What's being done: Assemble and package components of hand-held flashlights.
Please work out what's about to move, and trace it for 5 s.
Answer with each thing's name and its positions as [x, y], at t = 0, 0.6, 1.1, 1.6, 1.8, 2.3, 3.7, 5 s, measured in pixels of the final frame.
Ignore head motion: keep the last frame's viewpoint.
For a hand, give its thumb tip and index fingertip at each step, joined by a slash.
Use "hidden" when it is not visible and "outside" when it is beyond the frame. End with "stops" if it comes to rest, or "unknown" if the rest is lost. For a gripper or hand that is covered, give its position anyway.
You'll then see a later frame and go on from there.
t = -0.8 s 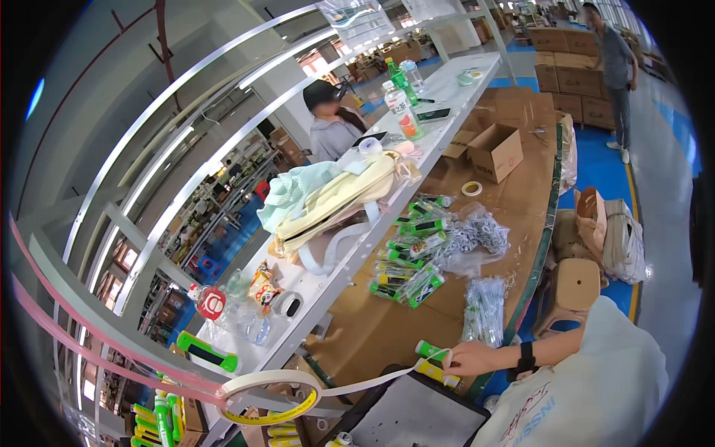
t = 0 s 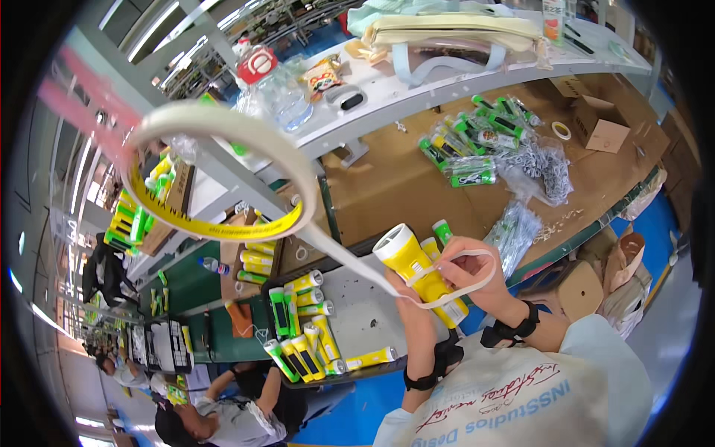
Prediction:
roll of white tape with yellow core: [221, 173] [186, 199] [156, 265] [179, 225] [194, 305] [515, 42] [343, 170] [380, 91]
yellow and green flashlight: [419, 274] [429, 276] [443, 271] [466, 257] [476, 249] [459, 231] stops
yellow and green flashlight: hidden hidden hidden hidden hidden hidden [374, 318] [406, 324]
left hand: [397, 278]/[397, 254] [409, 276]/[403, 252] [414, 261]/[425, 256] [470, 243]/[462, 248] [469, 232]/[467, 240] [330, 306]/[312, 299] [367, 301]/[379, 296] [400, 296]/[410, 284]
right hand: [437, 269]/[436, 269] [444, 264]/[446, 264] [455, 242]/[464, 238] [462, 291]/[461, 283] [483, 275]/[483, 270] [489, 219]/[497, 222] [431, 287]/[439, 282] [420, 295]/[432, 291]

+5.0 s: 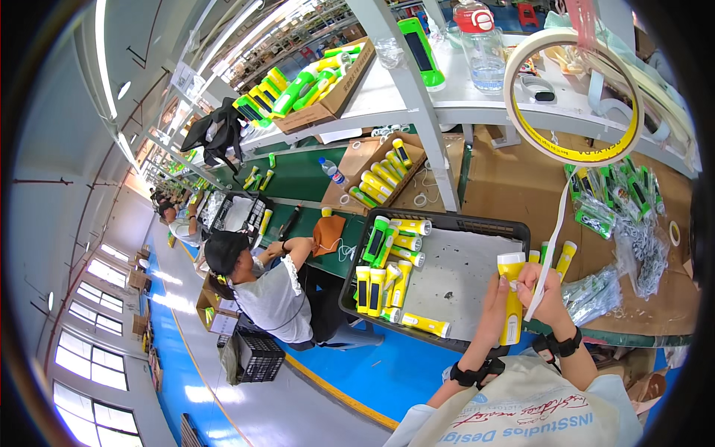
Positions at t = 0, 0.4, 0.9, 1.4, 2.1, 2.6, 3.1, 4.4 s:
roll of white tape with yellow core: [573, 98] [504, 80] [511, 88] [436, 101] [331, 201] [352, 259] [598, 120] [687, 202]
yellow and green flashlight: [511, 297] [505, 301] [507, 303] [510, 302] [540, 290] [541, 253] [565, 267] [565, 267]
left hand: [501, 278]/[511, 274] [486, 281]/[512, 287] [493, 285]/[509, 278] [502, 283]/[510, 275] [545, 275]/[537, 265] [540, 244]/[532, 245] [502, 229]/[500, 221] [390, 245]/[377, 243]
right hand: [519, 286]/[530, 289] [516, 289]/[534, 285] [520, 282]/[536, 287] [529, 271]/[542, 279] [555, 277]/[559, 278] [551, 278]/[557, 280] [580, 248]/[585, 255] [553, 263]/[562, 272]

